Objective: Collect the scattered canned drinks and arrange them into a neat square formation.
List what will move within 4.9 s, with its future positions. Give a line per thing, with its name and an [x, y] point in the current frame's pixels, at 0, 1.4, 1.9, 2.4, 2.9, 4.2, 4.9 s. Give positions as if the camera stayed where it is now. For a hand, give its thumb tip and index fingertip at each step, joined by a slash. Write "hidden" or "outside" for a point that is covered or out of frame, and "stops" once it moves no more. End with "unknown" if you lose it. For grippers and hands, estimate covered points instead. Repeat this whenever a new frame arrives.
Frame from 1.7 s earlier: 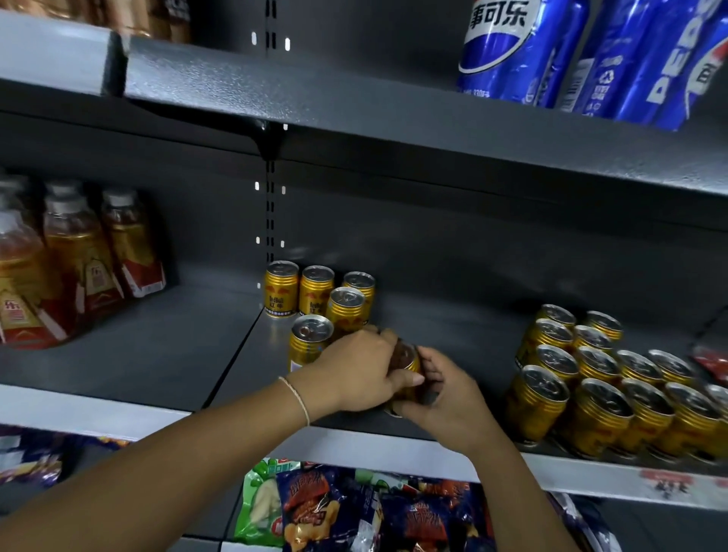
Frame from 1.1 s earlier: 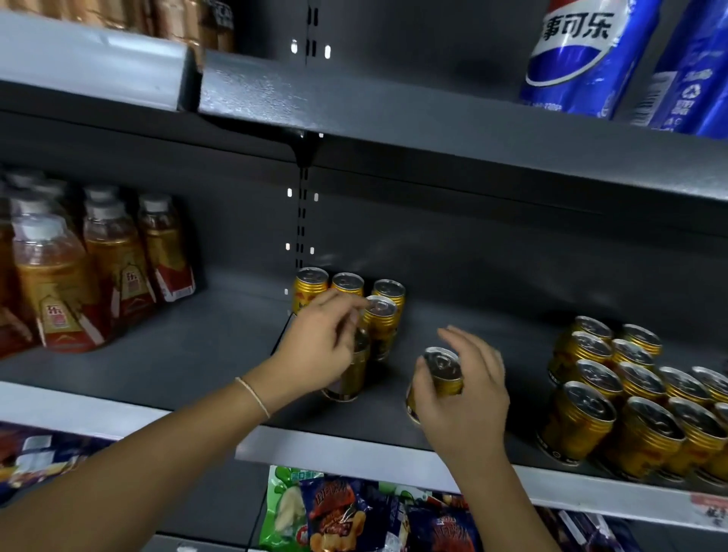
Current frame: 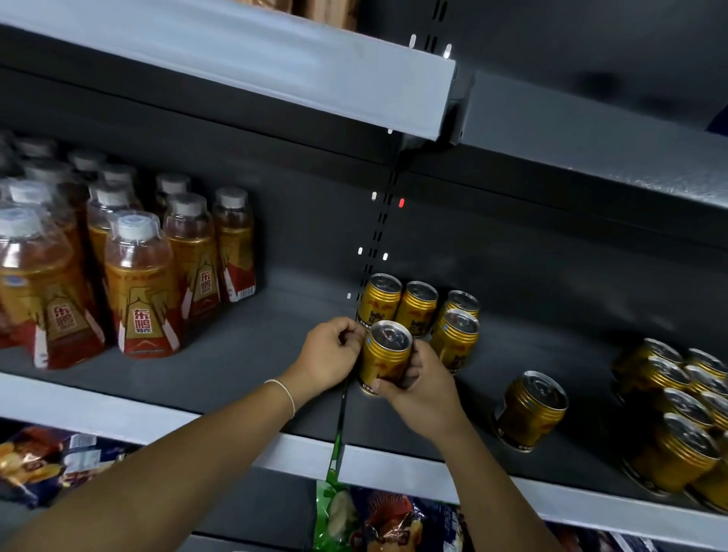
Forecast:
gold Red Bull can: [384, 356] [382, 327] [383, 327] [386, 315] stops
gold Red Bull can: [455, 338] [455, 338] [450, 330] [410, 359] [391, 359] [384, 357] [393, 359]
left hand: [355, 335]/[367, 338] [345, 343]/[361, 314] [355, 347]/[367, 335] [349, 353]/[366, 351] [360, 352]/[374, 343] [352, 354]/[369, 344] [381, 350]/[393, 345]
right hand: [371, 386]/[390, 345] [390, 345]/[401, 322] [440, 340]/[468, 311] [405, 338]/[422, 332] [386, 378]/[403, 341] [383, 385]/[398, 341] [492, 350]/[489, 336]

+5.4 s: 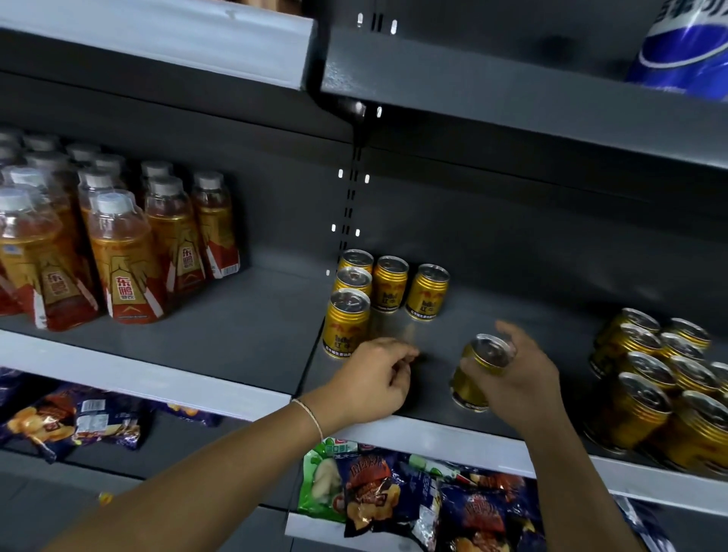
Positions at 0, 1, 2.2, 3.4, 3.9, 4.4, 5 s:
gold Red Bull can: [480, 371] [337, 356] [337, 354] [343, 360] stops
gold Red Bull can: [628, 412] [628, 412] [628, 412] [628, 412] [614, 413] [598, 405] [496, 339]
left hand: [403, 365]/[418, 348] [344, 387]/[338, 344] [321, 355]/[327, 334] [381, 380]/[384, 383] [532, 392]/[534, 374] [587, 431]/[590, 375] [520, 386]/[488, 324]
right hand: [461, 363]/[492, 323] [346, 355]/[354, 331] [339, 380]/[361, 337] [401, 374]/[398, 351] [612, 381]/[622, 356] [600, 396]/[605, 358] [498, 344]/[491, 320]

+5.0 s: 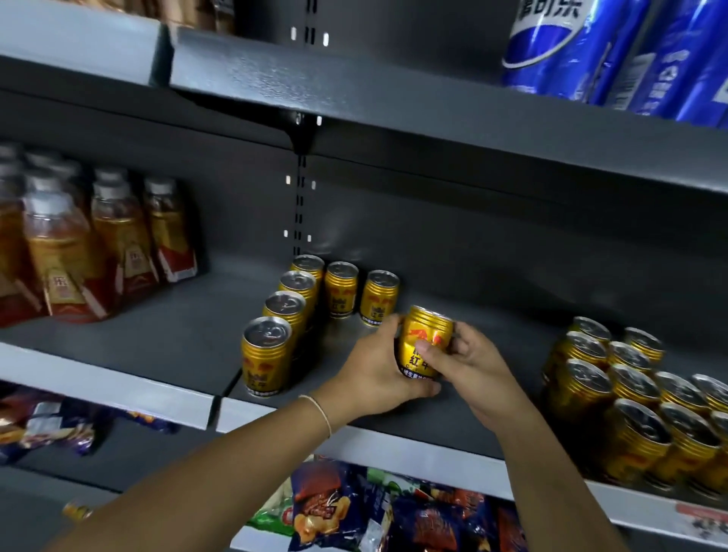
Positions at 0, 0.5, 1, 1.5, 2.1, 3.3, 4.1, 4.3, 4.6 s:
gold Red Bull can: [424, 343] [363, 330] [344, 312] [341, 306] stops
gold Red Bull can: [578, 390] [578, 390] [578, 390] [578, 390] [578, 390] [575, 396] [481, 363] [451, 342] [403, 327]
left hand: [442, 390]/[418, 327] [323, 306]/[331, 302] [317, 307]/[321, 280] [318, 308]/[327, 276] [318, 309]/[323, 277] [513, 402]/[518, 364] [490, 401]/[475, 336] [470, 379]/[443, 315] [407, 369]/[399, 308]
right hand: [419, 347]/[423, 323] [353, 336]/[365, 309] [332, 326]/[352, 294] [330, 322]/[347, 295] [328, 322]/[349, 298] [560, 376]/[581, 381] [487, 356]/[498, 316] [465, 329]/[475, 300] [400, 330]/[409, 307]

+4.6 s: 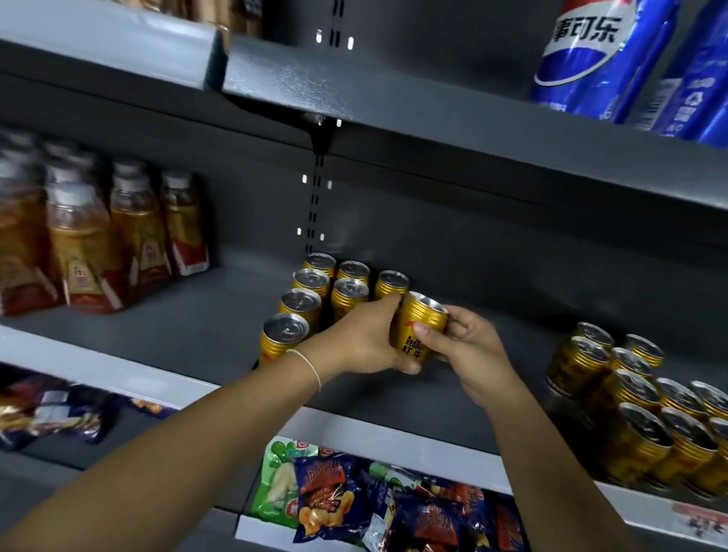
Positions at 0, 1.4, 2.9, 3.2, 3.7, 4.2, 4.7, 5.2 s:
gold Red Bull can: [419, 328] [344, 331] [343, 323] stops
gold Red Bull can: [632, 443] hidden hidden [626, 438] [611, 434] [478, 373] [370, 350] [328, 366]
left hand: [422, 369]/[413, 309] [317, 307]/[330, 287] [539, 392]/[541, 371] [581, 435]/[591, 424] [605, 468]/[597, 422] [484, 398]/[479, 365] [349, 338]/[359, 315] [312, 324]/[319, 301]
right hand: [417, 331]/[424, 309] [330, 355]/[357, 315] [591, 388]/[611, 366] [625, 421]/[643, 410] [604, 400]/[629, 388] [496, 336]/[485, 344] [368, 340]/[373, 331] [301, 379]/[338, 341]

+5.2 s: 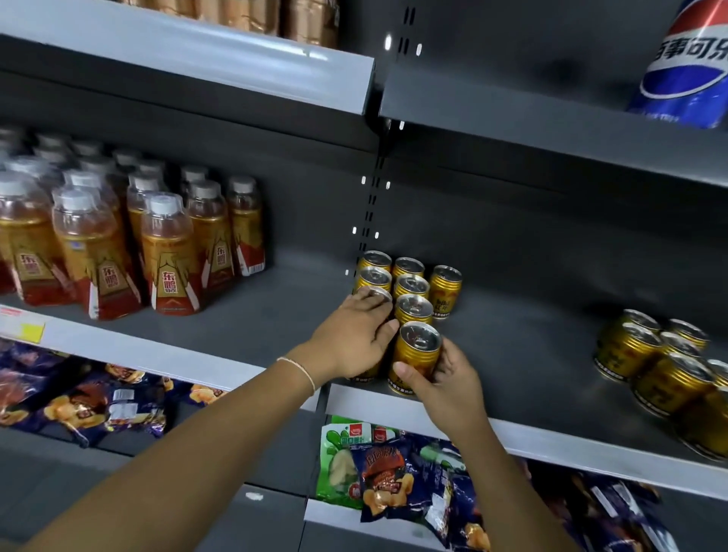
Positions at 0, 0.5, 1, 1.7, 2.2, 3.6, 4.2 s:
gold Red Bull can: [710, 419] [710, 419] [710, 419] [710, 419] hidden [581, 363] [504, 333]
left hand: [393, 319]/[390, 297] [395, 326]/[390, 299] [397, 325]/[391, 299] [477, 334]/[479, 311] [612, 377]/[610, 352] [608, 390]/[599, 354] [497, 338]/[492, 315]
right hand: [393, 370]/[417, 333] [395, 382]/[414, 339] [456, 345]/[453, 333] [488, 352]/[477, 348] [685, 377]/[696, 372] [622, 315]/[612, 323] [512, 322]/[496, 320]

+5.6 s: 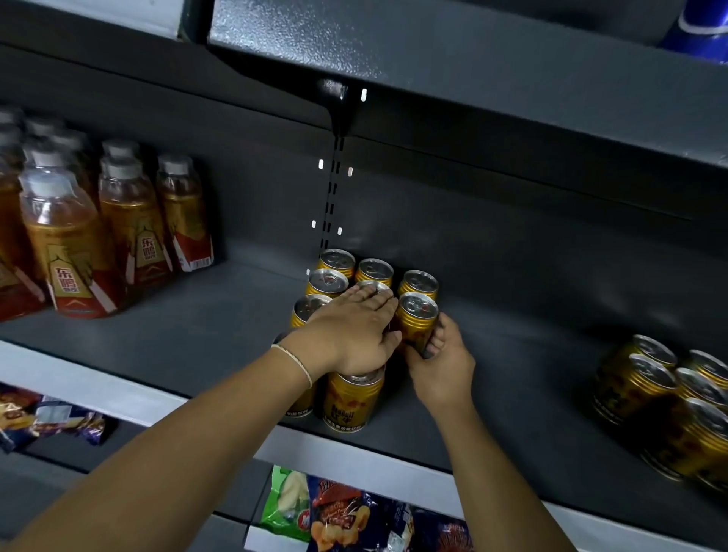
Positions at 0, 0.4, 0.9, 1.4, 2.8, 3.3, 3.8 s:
gold Red Bull can: [692, 439] [692, 439] [692, 439] [692, 439] [565, 377] [436, 372] [412, 364]
left hand: [402, 328]/[399, 289] [401, 328]/[403, 293] [402, 326]/[401, 293] [539, 365]/[533, 319] [610, 455]/[569, 374] [394, 346]/[415, 316] [393, 352]/[392, 327]
right hand: [399, 347]/[427, 311] [402, 348]/[427, 313] [427, 351]/[458, 319] [611, 378]/[627, 351] [591, 385]/[579, 344] [416, 390]/[441, 352] [385, 388]/[420, 351]

